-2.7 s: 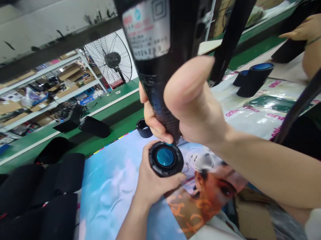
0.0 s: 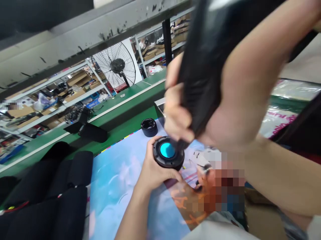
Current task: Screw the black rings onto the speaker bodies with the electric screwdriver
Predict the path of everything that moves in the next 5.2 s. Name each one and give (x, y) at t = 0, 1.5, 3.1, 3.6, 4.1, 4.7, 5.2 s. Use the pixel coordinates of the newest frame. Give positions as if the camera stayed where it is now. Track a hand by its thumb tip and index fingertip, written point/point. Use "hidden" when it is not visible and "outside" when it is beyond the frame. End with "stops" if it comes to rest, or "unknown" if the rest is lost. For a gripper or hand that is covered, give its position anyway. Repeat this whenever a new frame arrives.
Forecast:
black electric screwdriver: hidden hidden (236, 67) (196, 98) (171, 117) (154, 130) (158, 135)
black cylindrical speaker body: (168, 153) (166, 152) (110, 121) (105, 134) stops
black cylindrical speaker body: (94, 133) (94, 133) (94, 133) (94, 133) (56, 109) (130, 172) (132, 174)
left hand: (191, 177)/(164, 142) (190, 171)/(165, 137) (115, 119)/(110, 121) (81, 120)/(73, 119) (98, 135)/(93, 120) (155, 185)/(121, 147) (149, 187)/(117, 158)

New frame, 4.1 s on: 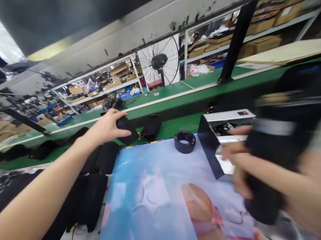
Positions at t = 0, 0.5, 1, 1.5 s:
black electric screwdriver: (229, 142) (192, 147) (204, 162) (261, 226)
black cylindrical speaker body: (126, 130) (164, 197) (165, 198) outside
black plastic ring: (185, 138) (180, 141) (184, 144) (224, 185)
left hand: (130, 133)/(128, 116) (192, 234)/(153, 159) (182, 232)/(145, 166) outside/(175, 200)

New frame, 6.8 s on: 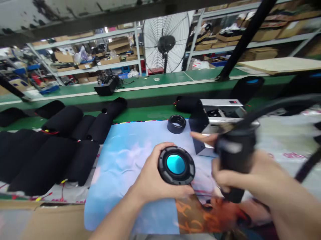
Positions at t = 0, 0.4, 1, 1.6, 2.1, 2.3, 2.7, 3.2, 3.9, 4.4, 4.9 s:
black electric screwdriver: (235, 160) (272, 143) outside hidden hidden hidden hidden outside outside hidden hidden
black cylindrical speaker body: (176, 166) (190, 159) (203, 156) stops
black plastic ring: (176, 166) (190, 159) (203, 156) stops
left hand: (198, 197)/(174, 146) (206, 179)/(186, 142) (225, 181)/(198, 141) (224, 181)/(198, 141) (228, 183)/(200, 141) (227, 183)/(198, 140) (228, 180)/(198, 140) (225, 178)/(196, 136) (232, 180)/(201, 138) (228, 179)/(199, 141) (226, 178)/(197, 137)

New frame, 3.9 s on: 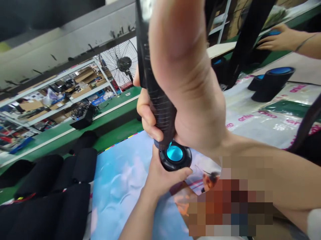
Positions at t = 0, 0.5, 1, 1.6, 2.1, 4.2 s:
black electric screwdriver: (181, 87) (137, 81) (237, 54) (217, 89) (218, 92) (222, 82)

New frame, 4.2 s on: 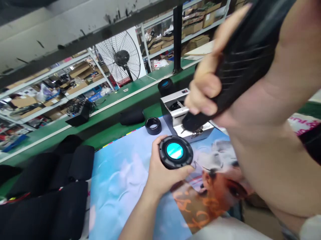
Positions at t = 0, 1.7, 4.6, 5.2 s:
black cylindrical speaker body: (176, 152) (175, 151) (104, 136) (86, 131)
black cylindrical speaker body: (132, 117) (132, 117) (132, 117) (118, 118)
black plastic ring: (176, 152) (175, 151) (96, 125) hidden
left hand: (195, 166)/(167, 138) (196, 173)/(163, 134) (114, 132)/(97, 124) (119, 116)/(116, 112)

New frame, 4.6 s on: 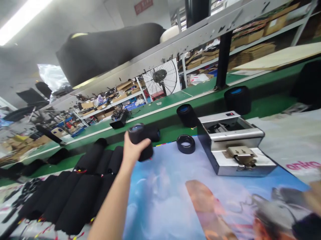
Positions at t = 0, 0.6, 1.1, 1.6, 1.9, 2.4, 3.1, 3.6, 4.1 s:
black electric screwdriver: hidden hidden (224, 176) (195, 155) (199, 164) (192, 194) (204, 164) (181, 194) (195, 176)
black cylindrical speaker body: (140, 141) (127, 134) stops
black cylindrical speaker body: (153, 135) (154, 132) (146, 138) (163, 192) (167, 194) (151, 187) (167, 194) (165, 194) (168, 192)
black plastic ring: (186, 142) (186, 142) (186, 142) (186, 142) (186, 142) (186, 142) (185, 154) (166, 177) (172, 187)
left hand: (149, 140)/(137, 130) (153, 126)/(151, 122) (150, 140)/(139, 130) (184, 211)/(158, 175) (186, 216)/(162, 175) (159, 204)/(146, 170) (187, 216)/(167, 175) (188, 212)/(175, 178) (190, 223)/(166, 172)

